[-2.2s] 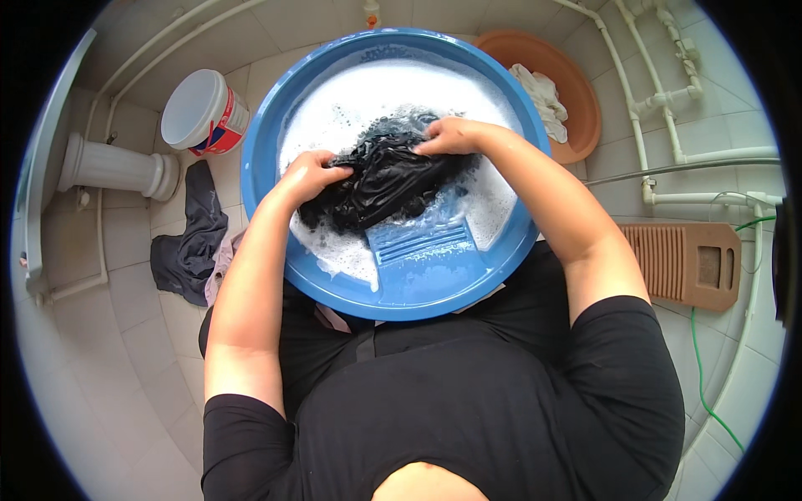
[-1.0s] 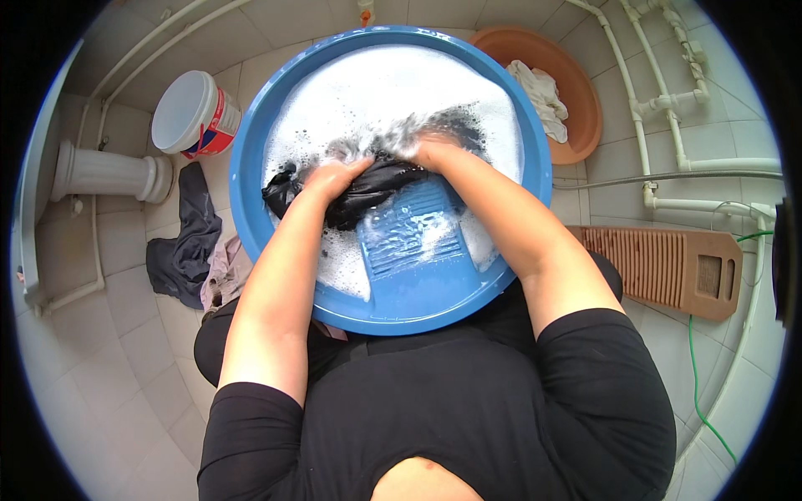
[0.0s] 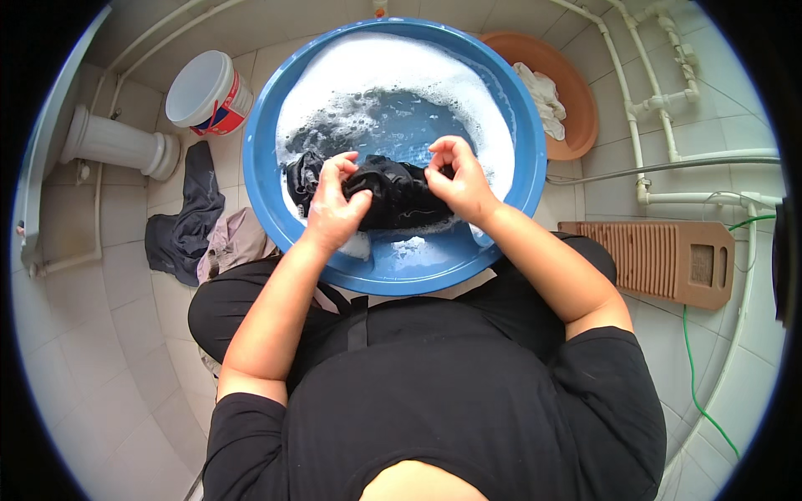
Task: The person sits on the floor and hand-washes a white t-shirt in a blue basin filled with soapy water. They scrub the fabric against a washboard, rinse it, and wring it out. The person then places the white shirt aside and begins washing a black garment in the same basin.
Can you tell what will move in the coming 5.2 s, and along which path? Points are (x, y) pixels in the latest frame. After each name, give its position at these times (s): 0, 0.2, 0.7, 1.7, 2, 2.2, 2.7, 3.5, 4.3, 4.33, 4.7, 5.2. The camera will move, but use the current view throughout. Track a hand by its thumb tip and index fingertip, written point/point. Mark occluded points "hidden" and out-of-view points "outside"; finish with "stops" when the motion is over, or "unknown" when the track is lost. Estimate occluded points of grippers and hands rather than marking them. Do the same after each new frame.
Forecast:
wet black garment: (382, 194) (366, 185) (382, 171) (385, 181) (392, 179) (395, 162) (407, 134) (373, 174) (347, 87) (343, 91) (385, 168) (378, 170)
left hand: (368, 191)/(357, 166) (402, 208)/(394, 168) (364, 141)/(360, 138) (310, 164)/(311, 158) (334, 183)/(327, 176) (286, 162)/(281, 160) (273, 178)/(267, 175) (342, 216)/(331, 183) (193, 81)/(181, 52) (204, 88)/(190, 60) (338, 246)/(328, 212) (357, 289)/(362, 256)
right hand: (426, 175)/(432, 157) (410, 205)/(414, 173) (404, 124)/(409, 131) (452, 156)/(456, 147) (447, 157)/(451, 150) (499, 87)/(501, 86) (565, 47)/(559, 45) (389, 126)/(386, 117) outside outside (465, 176)/(468, 174) (424, 184)/(427, 173)

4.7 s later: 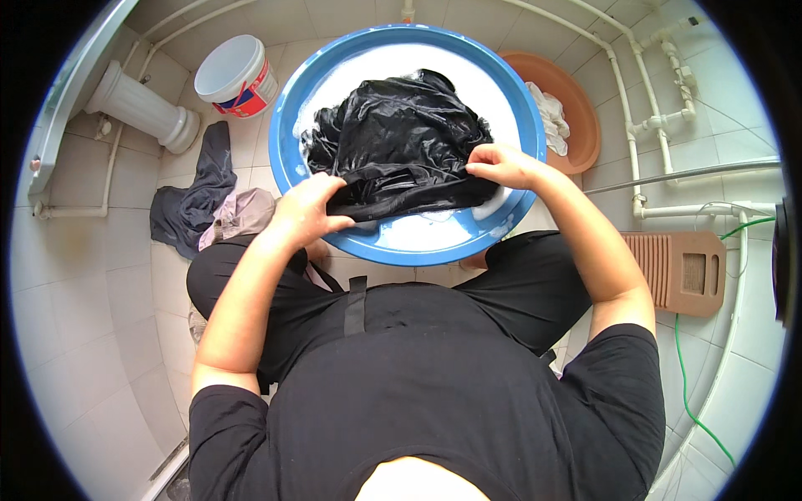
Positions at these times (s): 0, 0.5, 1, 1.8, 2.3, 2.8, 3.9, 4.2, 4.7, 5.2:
wet black garment: (399, 148) (392, 150) (394, 157) (373, 121) (370, 145) (390, 120) (379, 136) (368, 143) (387, 117) (389, 116)
left hand: (347, 214)/(342, 180) (360, 251)/(369, 219) (387, 255)/(395, 229) (296, 143)/(321, 132) (338, 131)/(340, 131) (334, 118)/(353, 123) (336, 133)/(355, 127) (313, 143)/(329, 135) (313, 120)/(335, 123) (351, 135)/(363, 137)
right hand: (470, 164)/(473, 164) (431, 172)/(435, 163) (509, 152)/(508, 144) (401, 50)/(395, 51) (356, 120)/(365, 107) (348, 154)/(349, 128) (363, 90)/(372, 97) (348, 124)/(365, 109) (318, 155)/(327, 149) (354, 129)/(364, 141)

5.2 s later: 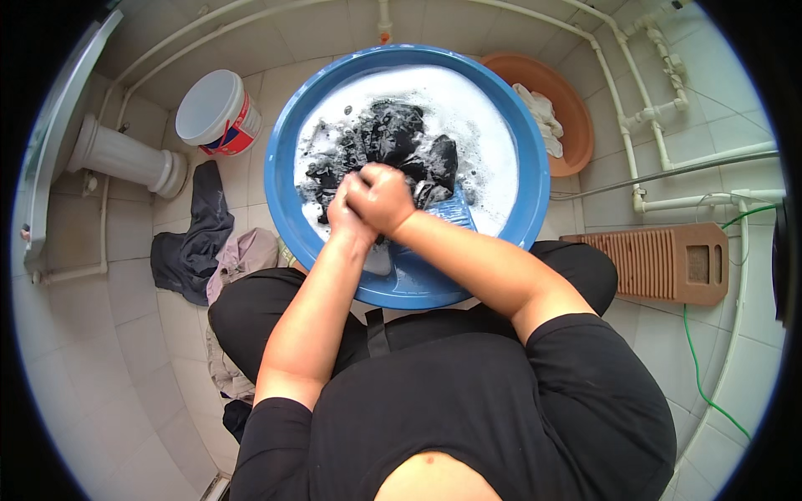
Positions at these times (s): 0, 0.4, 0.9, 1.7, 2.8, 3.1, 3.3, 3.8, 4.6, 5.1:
wet black garment: (386, 153) (387, 156) (378, 162) (388, 158) (347, 173) (352, 166) (355, 165) (360, 177) (352, 164) (366, 180)
left hand: (349, 175)/(361, 176) (326, 182)/(346, 173) (314, 186)/(323, 179) (349, 178)/(364, 185) (348, 165)/(401, 165) (360, 179)/(387, 172) (360, 180)/(386, 179) (340, 164)/(370, 159) (356, 184)/(378, 179) (357, 169)/(389, 168)
right hand: (353, 175)/(365, 185) (332, 169)/(344, 171) (342, 160)/(345, 154) (354, 194)/(361, 198) (362, 181)/(371, 179) (359, 198)/(376, 203) (363, 183)/(376, 192) (399, 159)/(411, 137) (360, 194)/(374, 196) (380, 150)/(392, 150)

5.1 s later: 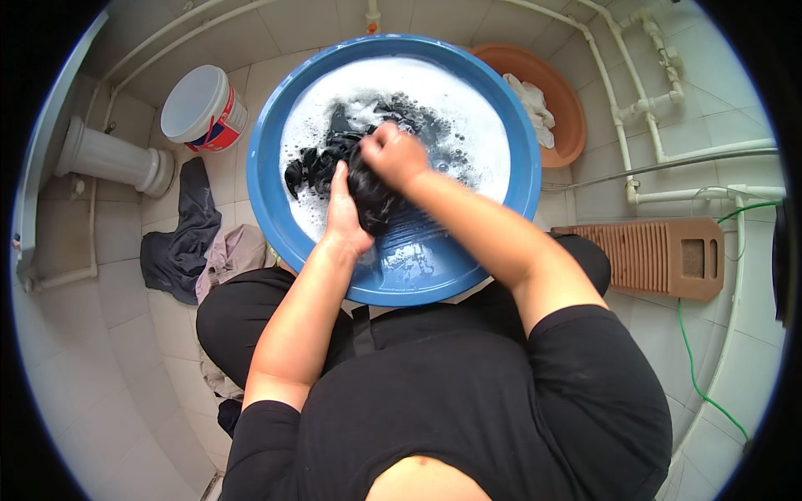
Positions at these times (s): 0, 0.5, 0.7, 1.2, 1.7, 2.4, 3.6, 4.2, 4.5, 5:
wet black garment: (353, 173) (377, 167) (379, 182) (349, 198) (378, 168) (380, 194) (386, 192) (380, 184) (386, 185) (395, 187)
left hand: (345, 163)/(378, 161) (349, 175)/(328, 159) (377, 199)/(356, 173) (323, 158)/(340, 156) (329, 168)/(354, 173) (370, 177)/(366, 160) (345, 151)/(357, 147) (340, 175)/(356, 166) (338, 170)/(354, 176) (381, 183)/(364, 157)
right hand: (368, 142)/(381, 142) (422, 141)/(435, 129) (400, 162)/(413, 144) (355, 193)/(365, 181) (323, 211)/(340, 215) (398, 197)/(415, 179) (411, 146)/(408, 146) (324, 210)/(328, 200) (333, 196)/(349, 204) (432, 131)/(454, 114)

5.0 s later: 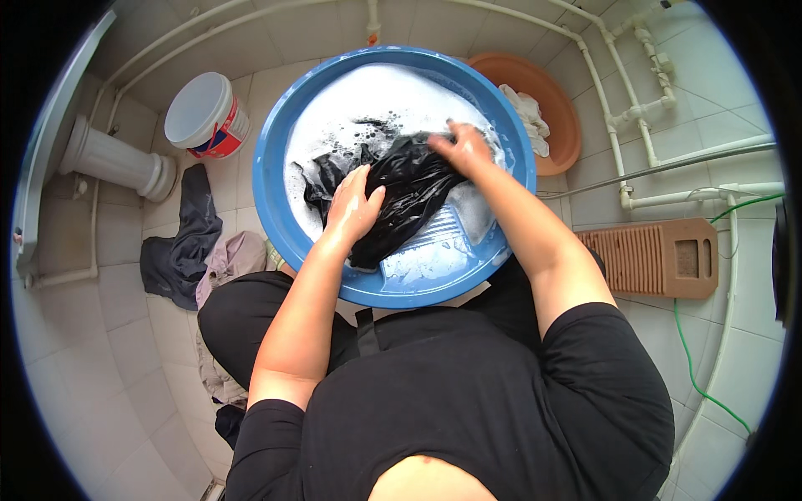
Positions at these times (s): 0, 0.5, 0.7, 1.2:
wet black garment: (395, 194) (369, 210) (374, 190) (372, 200)
left hand: (381, 190)/(365, 165) (334, 156)/(344, 157) (327, 167)/(354, 165) (344, 168)/(354, 171)
right hand: (430, 140)/(451, 124) (364, 177)/(369, 170) (320, 234)/(331, 226) (350, 178)/(362, 186)

